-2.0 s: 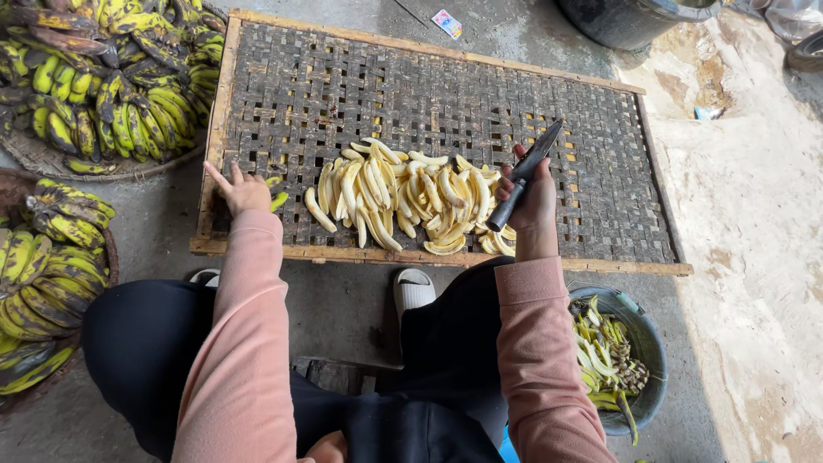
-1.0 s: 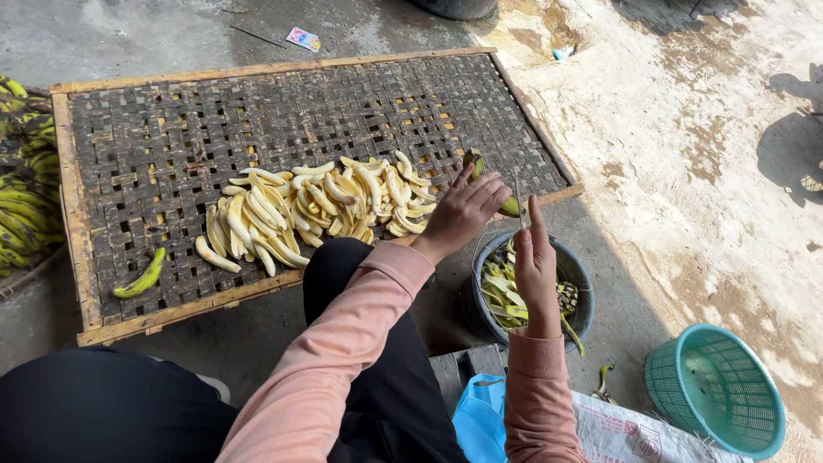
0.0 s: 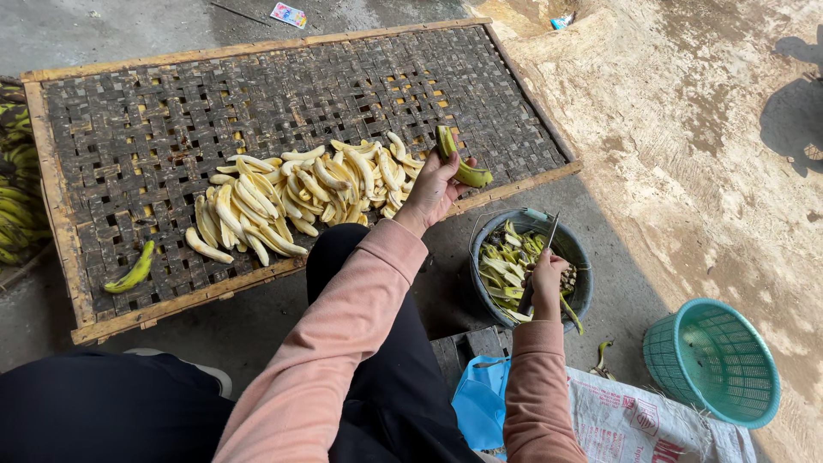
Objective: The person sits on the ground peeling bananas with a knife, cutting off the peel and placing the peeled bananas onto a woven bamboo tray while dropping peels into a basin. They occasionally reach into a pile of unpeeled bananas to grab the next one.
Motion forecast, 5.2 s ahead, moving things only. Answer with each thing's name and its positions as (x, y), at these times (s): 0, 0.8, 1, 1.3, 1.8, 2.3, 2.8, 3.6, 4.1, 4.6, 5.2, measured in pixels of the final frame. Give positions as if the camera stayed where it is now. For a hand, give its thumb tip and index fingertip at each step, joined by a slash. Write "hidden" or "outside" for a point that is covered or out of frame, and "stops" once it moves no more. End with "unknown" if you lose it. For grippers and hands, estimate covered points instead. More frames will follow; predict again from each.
black-handled knife: (544, 255) (455, 224) (454, 223) (456, 206) (545, 219) (518, 177) (530, 215) (600, 209) (524, 202) (558, 216) (453, 232)
small green banana: (458, 165) (474, 200) (472, 199) (474, 193) (467, 182) (483, 182) (452, 169) (500, 215) (500, 185) (483, 168) (432, 192)
left hand: (451, 149)/(461, 146) (472, 174)/(477, 191) (467, 170)/(474, 188) (464, 164)/(470, 185) (465, 164)/(473, 179) (493, 191)/(486, 174) (443, 151)/(459, 151) (492, 226)/(497, 213) (489, 191)/(496, 195) (469, 171)/(460, 151) (411, 159)/(435, 158)
right hand: (548, 247)/(547, 256) (466, 239)/(459, 200) (465, 238)/(459, 200) (464, 220)/(460, 193) (554, 205)/(537, 211) (493, 176)/(501, 181) (515, 205)/(516, 210) (584, 213)/(578, 218) (501, 206)/(504, 199) (537, 240)/(559, 221) (458, 239)/(459, 208)

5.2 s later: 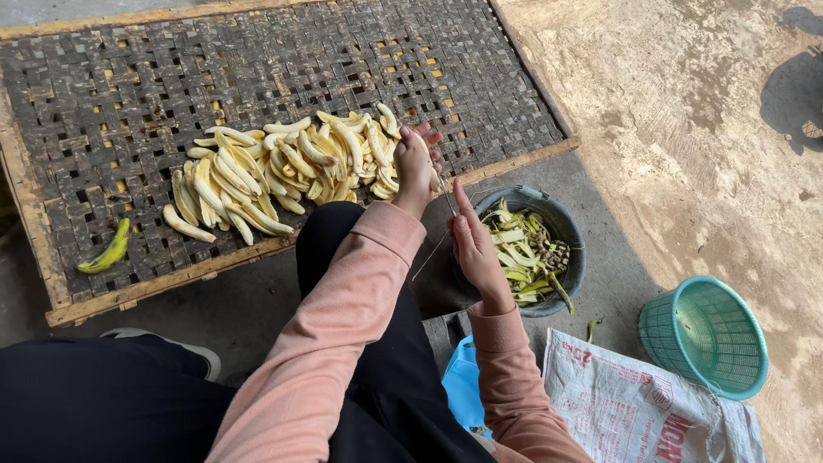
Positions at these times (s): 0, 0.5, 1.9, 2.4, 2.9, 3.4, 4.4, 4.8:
black-handled knife: (451, 208) (442, 185) (295, 89) (253, 103) (239, 110) (246, 127) (309, 136) (425, 156)
small green banana: (111, 252) (111, 252) (111, 252) (111, 252) (111, 252) (111, 252) (111, 252) (154, 230)
bunch of green bananas: hidden hidden outside outside outside outside (115, 195) (111, 200)
left hand: (404, 128)/(430, 127) (410, 130)/(432, 136) (225, 108)/(155, 129) outside outside outside (124, 227)/(113, 202) (180, 226)/(163, 231)
right hand: (457, 216)/(457, 182) (450, 205)/(442, 182) (304, 110)/(288, 55) (270, 119)/(272, 90) (250, 122)/(252, 97) (261, 137)/(254, 112) (315, 149)/(318, 119) (425, 117)/(422, 97)

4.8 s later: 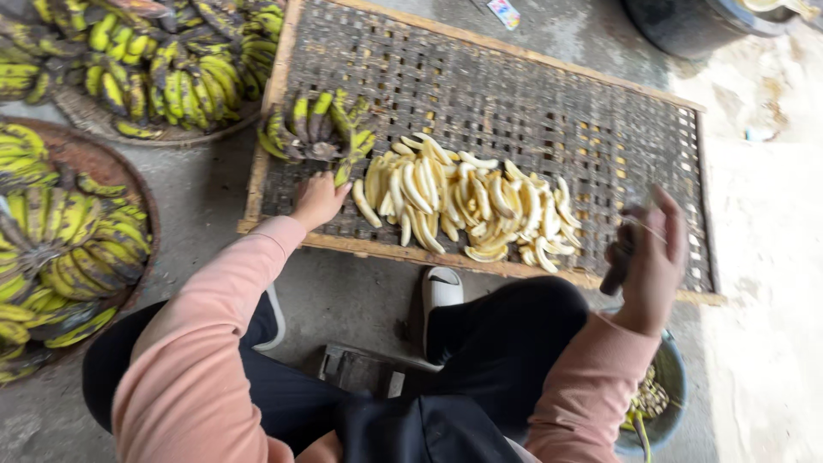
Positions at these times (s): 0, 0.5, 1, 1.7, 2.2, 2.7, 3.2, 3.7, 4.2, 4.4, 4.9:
black-handled knife: (624, 251) (705, 371) (684, 354) (666, 360) (683, 369) (692, 378) (685, 374) (685, 361) (694, 370) (698, 375) (665, 357)
small green banana: (339, 177) (663, 273) (651, 321) (644, 303) (646, 296) (647, 288) (649, 311) (658, 327) (659, 326) (654, 306) (640, 302)
left hand: (353, 183)/(337, 179) (655, 290)/(674, 266) (640, 338)/(665, 338) (638, 318)/(645, 308) (638, 312)/(650, 296) (637, 302)/(650, 291) (638, 326)/(657, 307) (645, 340)/(660, 325) (647, 341)/(664, 326) (642, 308)/(656, 299) (637, 303)/(645, 294)
right hand: (653, 222)/(651, 199) (706, 388)/(725, 368) (689, 374)/(679, 358) (653, 359)/(661, 359) (664, 369)/(713, 375) (661, 368)/(696, 371) (660, 359)/(694, 382) (661, 343)/(669, 340) (668, 343)/(668, 344) (679, 357)/(674, 360) (656, 352)/(666, 352)

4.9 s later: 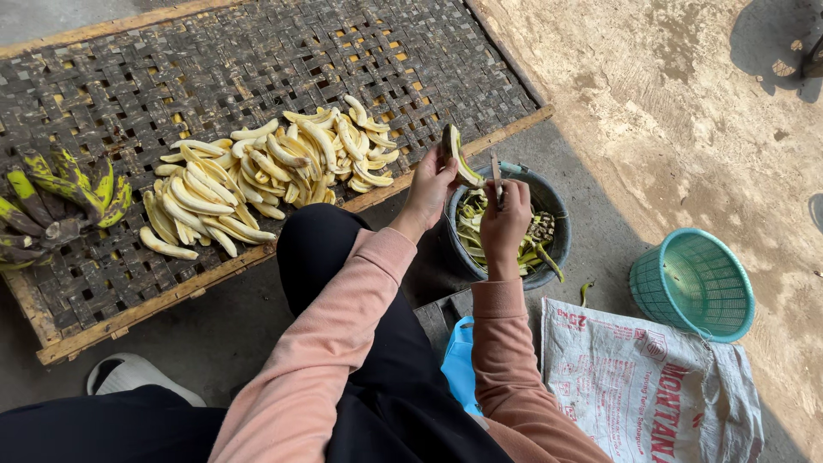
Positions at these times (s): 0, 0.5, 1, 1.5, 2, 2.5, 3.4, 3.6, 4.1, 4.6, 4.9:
black-handled knife: (498, 188) (493, 173) (544, 147) (510, 156) (523, 181) (615, 188) (518, 172) (516, 171) (433, 196) (406, 190) (407, 184)
small green banana: (457, 156) (470, 153) (460, 162) (466, 163) (420, 146) (488, 184) (486, 171) (484, 171) (409, 167) stops
left hand: (456, 158)/(460, 145) (467, 169)/(467, 140) (462, 166)/(465, 153) (477, 178)/(471, 161) (432, 146)/(426, 135) (473, 185)/(481, 180) (437, 214)/(437, 209) (435, 204)/(443, 185) (388, 135)/(411, 131) (365, 128)/(387, 130) (374, 134)/(393, 139)
right hand: (490, 188)/(495, 182) (476, 183)/(477, 179) (523, 158)/(539, 140) (482, 160)/(481, 155) (497, 182)/(514, 167) (593, 188)/(591, 186) (493, 167)/(498, 164) (488, 171)/(496, 168) (442, 201)/(441, 173) (415, 207)/(412, 176) (413, 197)/(411, 168)

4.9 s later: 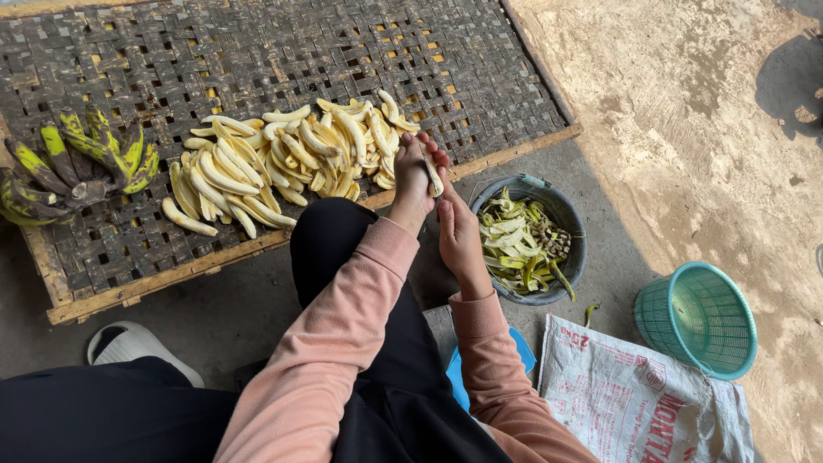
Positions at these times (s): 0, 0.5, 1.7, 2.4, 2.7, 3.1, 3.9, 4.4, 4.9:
black-handled knife: (437, 186) hidden (325, 58) (534, 164) (565, 194) (538, 237) (566, 216) (548, 190) (560, 199)
small green banana: hidden hidden (30, 153) (502, 134) (527, 183) (492, 159) (486, 155) (502, 181) (513, 185)
left hand: (406, 132)/(425, 140) (429, 138)/(434, 133) outside/(21, 94) (506, 143)/(525, 120) (526, 184)/(548, 177) (496, 156)/(503, 146) (494, 160)/(499, 146) (500, 169)/(505, 165) (505, 177)/(505, 164)
right hand: (442, 201)/(443, 171) (439, 179)/(441, 146) (331, 80)/(345, 24) (534, 183)/(549, 147) (581, 199)/(548, 190) (549, 222)/(547, 225) (560, 206)/(557, 199) (531, 180)/(525, 185) (542, 190)/(538, 185)

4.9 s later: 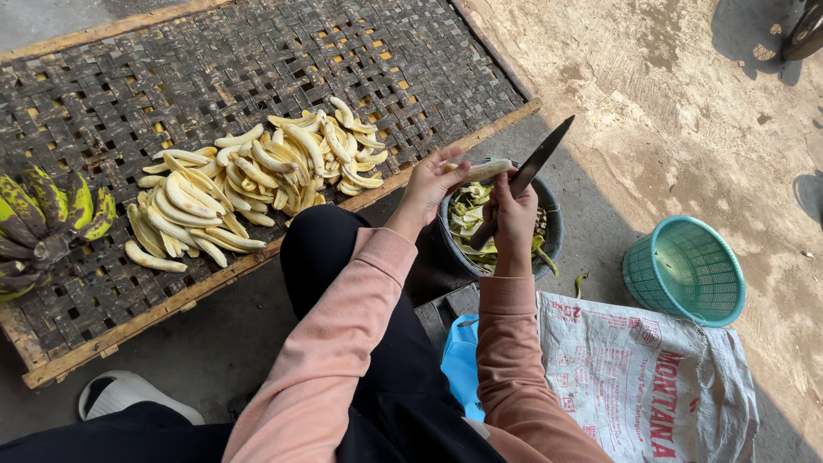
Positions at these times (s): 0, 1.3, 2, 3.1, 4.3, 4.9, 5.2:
black-handled knife: (522, 177) (425, 180) (320, 101) (320, 102) (520, 185) (527, 186) (527, 139)
small green banana: (476, 171) (419, 171) (297, 130) hidden hidden hidden hidden
small green banana: hidden hidden hidden (198, 91) (462, 135) (452, 133) (479, 160)
left hand: (466, 164)/(464, 151) (403, 138)/(413, 142) (292, 91)/(304, 74) (201, 98)/(195, 75) (467, 149)/(463, 127) (445, 136)/(455, 117) (480, 160)/(484, 144)
right hand: (502, 171)/(498, 167) (424, 189)/(422, 161) (335, 114)/(292, 62) (324, 107)/(318, 66) (514, 178)/(520, 172) (502, 186)/(513, 177) (498, 145)/(501, 140)

